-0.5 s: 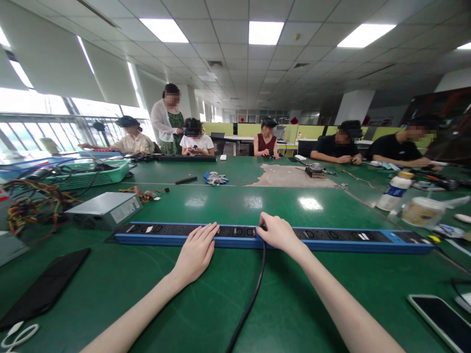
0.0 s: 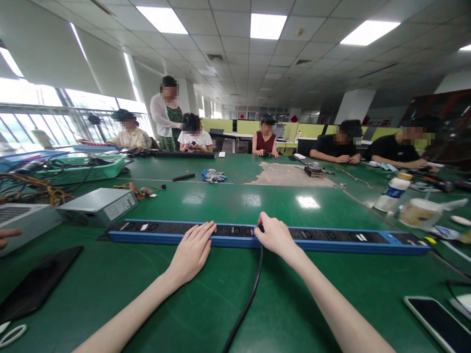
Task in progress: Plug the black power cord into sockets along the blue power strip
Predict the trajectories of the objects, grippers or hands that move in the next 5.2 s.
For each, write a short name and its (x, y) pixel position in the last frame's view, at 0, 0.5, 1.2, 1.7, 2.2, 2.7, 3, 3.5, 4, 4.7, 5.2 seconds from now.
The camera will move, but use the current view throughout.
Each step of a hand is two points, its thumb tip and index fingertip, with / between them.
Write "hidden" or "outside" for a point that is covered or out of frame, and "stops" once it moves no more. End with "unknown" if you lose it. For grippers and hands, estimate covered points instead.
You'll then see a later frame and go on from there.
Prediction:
black power cord: (256, 282) (258, 284) (329, 288) (323, 293) (317, 292) (317, 293) (333, 284) (348, 294) (299, 282) (305, 269) (303, 271)
left hand: (211, 242)/(220, 225) (211, 243)/(220, 226) (211, 243)/(220, 227) (212, 243)/(220, 227) (212, 244)/(220, 226) (265, 256)/(278, 238) (259, 258)/(274, 240) stops
right hand: (260, 227)/(262, 225) (261, 227)/(262, 226) (317, 203)/(320, 203) (300, 228)/(302, 228) (296, 231)/(298, 229) (297, 230)/(298, 229) (318, 215)/(321, 214) (328, 226)/(328, 228) (331, 233)/(336, 228) (320, 221)/(329, 231) (313, 220)/(322, 227)

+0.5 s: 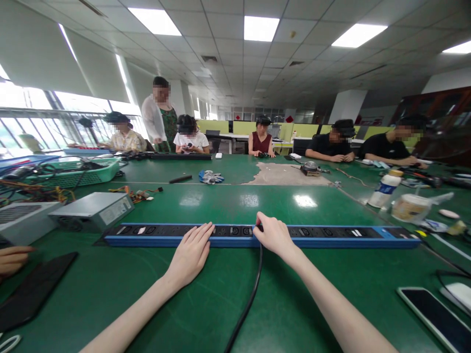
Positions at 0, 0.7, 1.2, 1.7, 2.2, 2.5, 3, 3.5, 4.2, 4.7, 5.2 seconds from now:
black power cord: (257, 282) (325, 282) (320, 287) (315, 287) (314, 288) (330, 279) (344, 287) (297, 279) (303, 266) stops
left hand: (209, 243)/(218, 226) (210, 244)/(218, 227) (211, 244)/(219, 227) (211, 244)/(219, 227) (264, 254)/(275, 236) (258, 257)/(272, 238) stops
right hand: (259, 226)/(259, 225) (312, 201)/(315, 200) (297, 225)/(299, 225) (293, 229)/(295, 227) (294, 228)/(295, 227) (314, 212)/(316, 211) (323, 222)/(324, 225) (327, 229)/(331, 224) (316, 218)/(325, 228) (309, 218)/(318, 224) (309, 221)/(319, 227)

